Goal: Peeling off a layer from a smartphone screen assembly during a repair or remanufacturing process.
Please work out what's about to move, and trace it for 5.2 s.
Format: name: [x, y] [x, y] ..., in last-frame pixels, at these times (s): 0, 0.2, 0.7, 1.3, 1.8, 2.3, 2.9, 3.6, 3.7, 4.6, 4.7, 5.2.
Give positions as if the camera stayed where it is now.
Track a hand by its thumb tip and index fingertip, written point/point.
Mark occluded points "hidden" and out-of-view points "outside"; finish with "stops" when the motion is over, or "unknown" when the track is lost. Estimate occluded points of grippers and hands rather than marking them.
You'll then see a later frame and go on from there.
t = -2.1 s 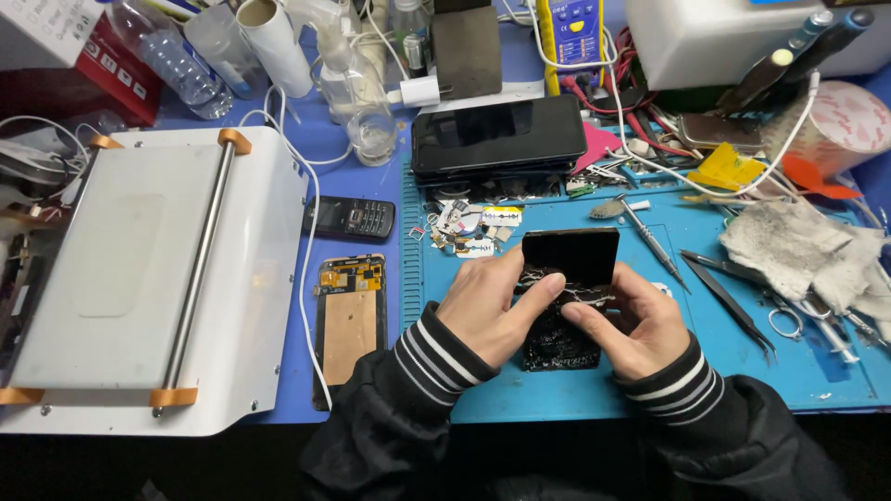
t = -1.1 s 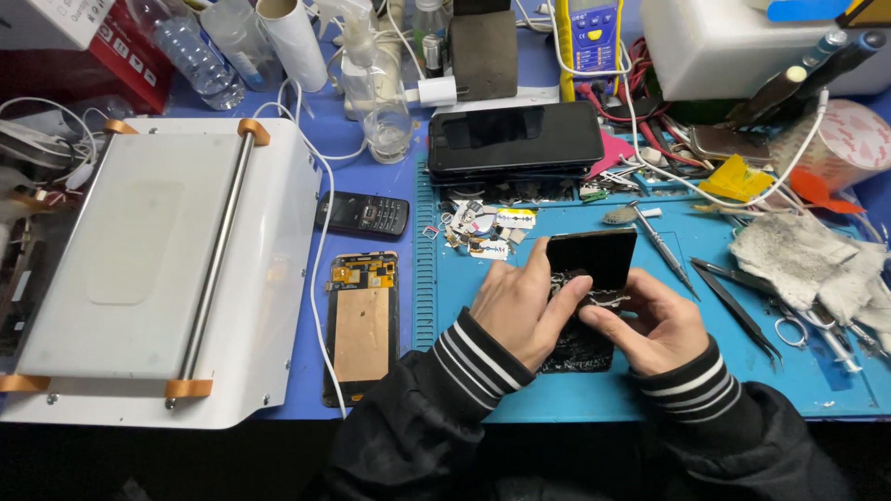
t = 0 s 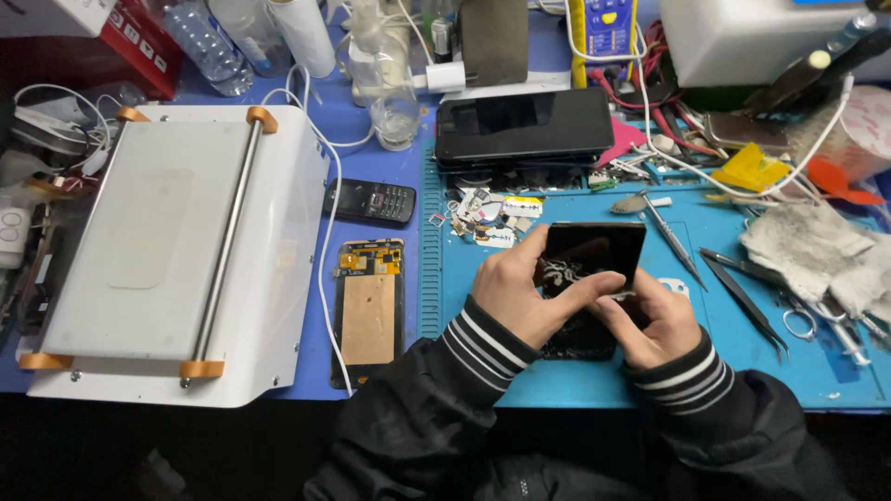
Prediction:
left hand: [616, 283]/[575, 256] [616, 276]/[585, 259] [632, 276]/[600, 249] [575, 300]/[572, 280] [589, 287]/[580, 259] [601, 284]/[580, 253] [597, 301]/[576, 258] [571, 292]/[573, 243] [584, 284]/[571, 250] [595, 272]/[571, 246] [588, 272]/[569, 240] [562, 269]/[568, 245]
right hand: [598, 300]/[591, 291] [593, 301]/[595, 283] [596, 291]/[594, 288] [587, 302]/[592, 291] [594, 307]/[595, 268] stops

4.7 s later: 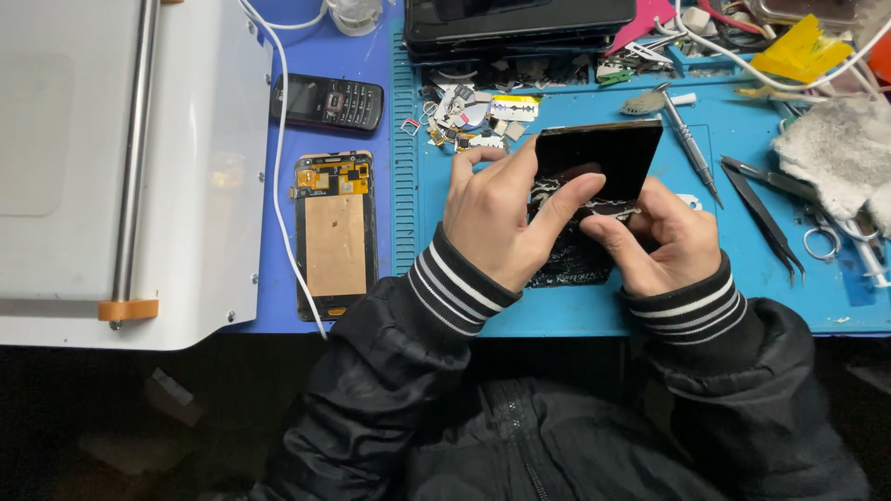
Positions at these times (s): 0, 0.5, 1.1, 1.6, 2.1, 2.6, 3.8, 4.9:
left hand: [593, 188]/[573, 148] [559, 183]/[571, 155] [560, 197]/[540, 181] [585, 183]/[559, 179] [566, 193]/[552, 145] [550, 190]/[545, 183] [550, 168]/[546, 175] [541, 218]/[552, 178]

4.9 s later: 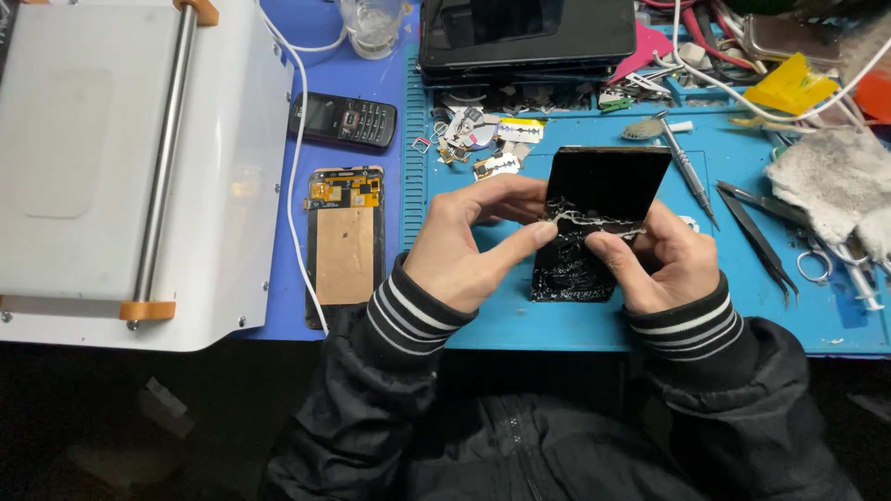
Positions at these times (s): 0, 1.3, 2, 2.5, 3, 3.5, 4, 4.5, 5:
left hand: [547, 235]/[557, 198] [571, 216]/[565, 204] [562, 216]/[563, 196] [561, 214]/[555, 198] [580, 195]/[553, 199] [579, 217]/[564, 184] [571, 224]/[563, 209] [562, 209]/[568, 208] [547, 213]/[558, 196]
right hand: [598, 244]/[603, 212] [582, 233]/[594, 231] [585, 230]/[592, 227] [584, 232]/[592, 225] [582, 234]/[591, 229] [584, 238]/[593, 228] [582, 238]/[592, 231] [588, 234]/[591, 218] [621, 202]/[631, 159]

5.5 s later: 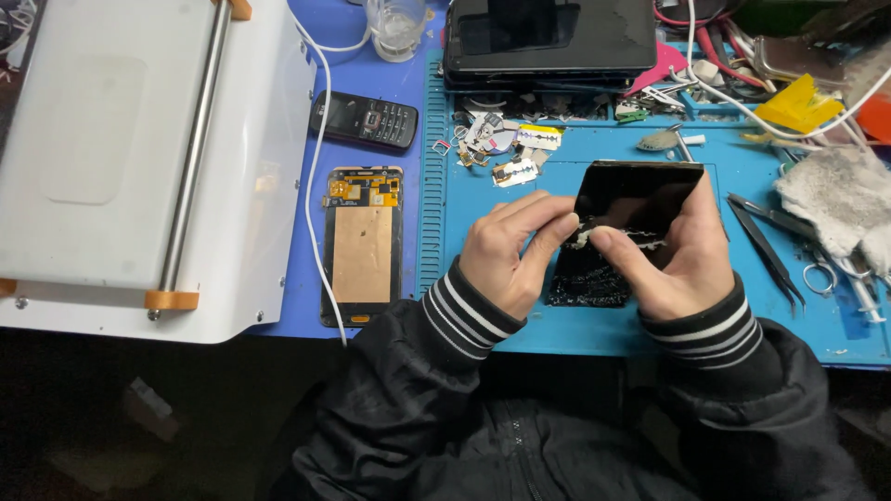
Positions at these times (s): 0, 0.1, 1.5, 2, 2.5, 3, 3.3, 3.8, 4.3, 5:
right hand: [603, 243]/[634, 173] [604, 233]/[634, 162] [591, 237]/[632, 173] [589, 230]/[630, 172] [595, 226]/[631, 168] [591, 221]/[626, 171] [592, 246]/[629, 172] [587, 234]/[623, 183] [594, 234]/[619, 189] [587, 237]/[616, 197]

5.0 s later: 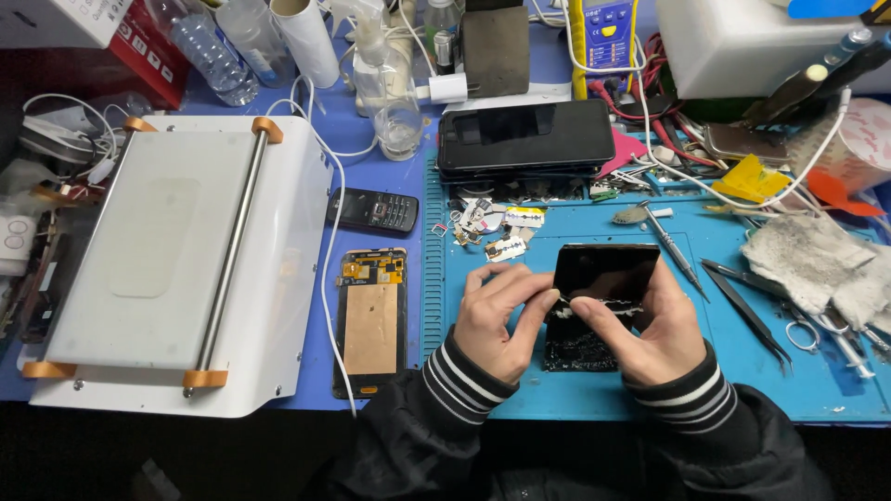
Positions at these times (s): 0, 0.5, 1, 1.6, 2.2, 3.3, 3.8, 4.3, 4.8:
right hand: [575, 304]/[597, 269] [586, 302]/[596, 277] [587, 294]/[592, 280] [586, 300]/[595, 289] [608, 304]/[611, 269] [608, 323]/[603, 283] [623, 323]/[620, 291] [614, 305]/[613, 303] [631, 305]/[629, 291]

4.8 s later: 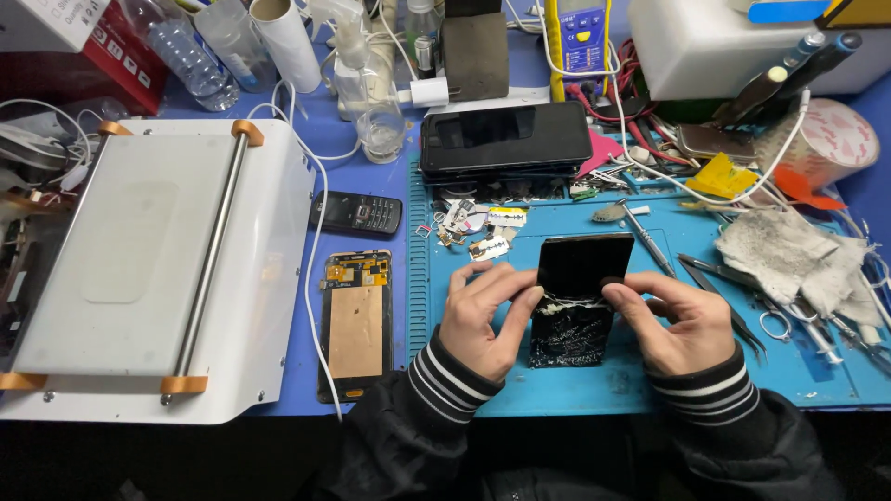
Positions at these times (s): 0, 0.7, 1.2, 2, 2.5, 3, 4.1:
right hand: [614, 300]/[612, 287] [614, 320]/[610, 295] [610, 310]/[609, 303] [611, 320]/[607, 301] [610, 314]/[608, 300] [617, 312]/[614, 303] [589, 300]/[589, 260]

